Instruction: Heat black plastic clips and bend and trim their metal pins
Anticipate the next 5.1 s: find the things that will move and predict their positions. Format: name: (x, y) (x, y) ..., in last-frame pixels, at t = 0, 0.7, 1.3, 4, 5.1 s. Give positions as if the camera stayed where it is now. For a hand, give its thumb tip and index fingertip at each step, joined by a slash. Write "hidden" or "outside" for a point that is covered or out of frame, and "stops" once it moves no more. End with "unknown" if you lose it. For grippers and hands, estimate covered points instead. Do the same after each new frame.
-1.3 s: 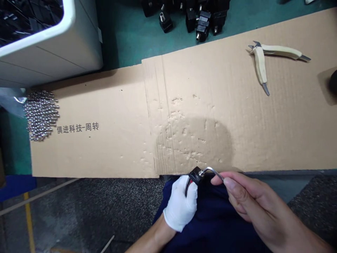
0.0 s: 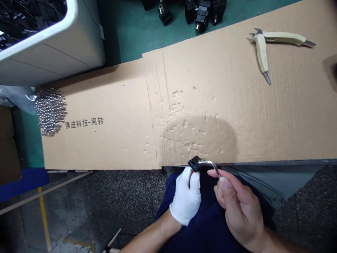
red and black pliers: (191, 174) (191, 174) (192, 171) hidden (77, 171)
metal hex key: (216, 169) (218, 165) (221, 157) (49, 125) (84, 121)
black plastic clip: (195, 164) (197, 164) (201, 163) hidden (66, 162)
right hand: (221, 183)/(210, 169) (225, 176)/(212, 168) (229, 161)/(220, 172) (46, 128)/(67, 129) (71, 127)/(104, 125)

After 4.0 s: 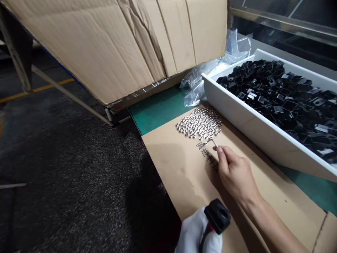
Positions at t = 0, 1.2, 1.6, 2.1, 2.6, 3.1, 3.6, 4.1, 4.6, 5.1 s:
red and black pliers: hidden (201, 214) (305, 142) outside outside outside outside outside outside hidden
metal hex key: (216, 145) (260, 195) (293, 248) outside outside outside outside outside outside hidden
black plastic clip: hidden (202, 191) outside hidden hidden hidden hidden hidden hidden hidden
right hand: (219, 150)/(215, 156) (272, 210)/(250, 200) unknown

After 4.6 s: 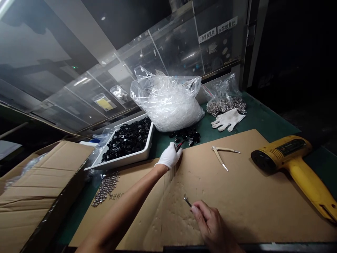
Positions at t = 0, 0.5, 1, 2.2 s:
red and black pliers: (179, 146) (190, 195) (199, 206) (213, 233)
metal hex key: (188, 202) (218, 172) (221, 184) (227, 191)
black plastic clip: (184, 140) (202, 176) (208, 191) (224, 207)
left hand: (181, 150)/(177, 147) (185, 196)/(198, 208) (200, 213)/(207, 222) (206, 222)/outside
right hand: (192, 209)/(193, 218) (211, 180)/(207, 173) (212, 195)/(209, 187) (228, 206)/(217, 202)

